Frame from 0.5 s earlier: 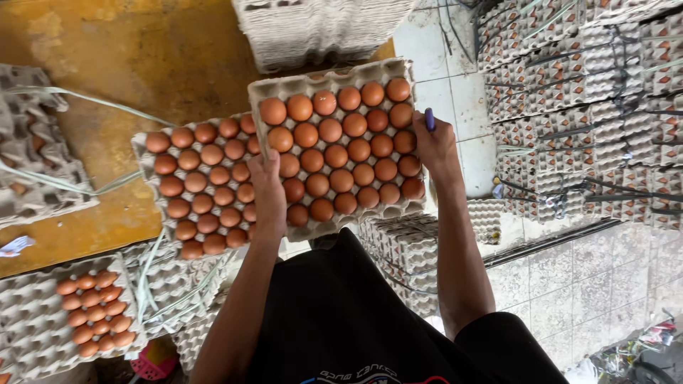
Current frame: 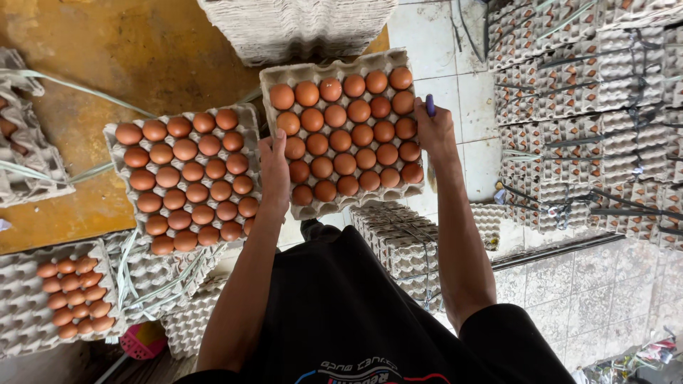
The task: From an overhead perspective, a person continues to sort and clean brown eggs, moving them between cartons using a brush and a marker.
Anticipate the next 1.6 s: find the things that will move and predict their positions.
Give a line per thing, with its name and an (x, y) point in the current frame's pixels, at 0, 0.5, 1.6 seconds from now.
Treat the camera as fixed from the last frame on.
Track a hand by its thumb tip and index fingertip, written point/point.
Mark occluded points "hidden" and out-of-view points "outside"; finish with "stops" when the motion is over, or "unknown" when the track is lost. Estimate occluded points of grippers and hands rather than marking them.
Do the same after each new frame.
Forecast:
cardboard tray full of brown eggs: (344, 135) (346, 133) (295, 151)
wooden brush with purple handle tip: (431, 115) (437, 144) (246, 167)
left hand: (279, 129)/(279, 137) (276, 124)/(270, 129) (219, 264)/(205, 284)
right hand: (419, 101)/(420, 125) (425, 103)/(418, 114) (247, 154)/(245, 165)

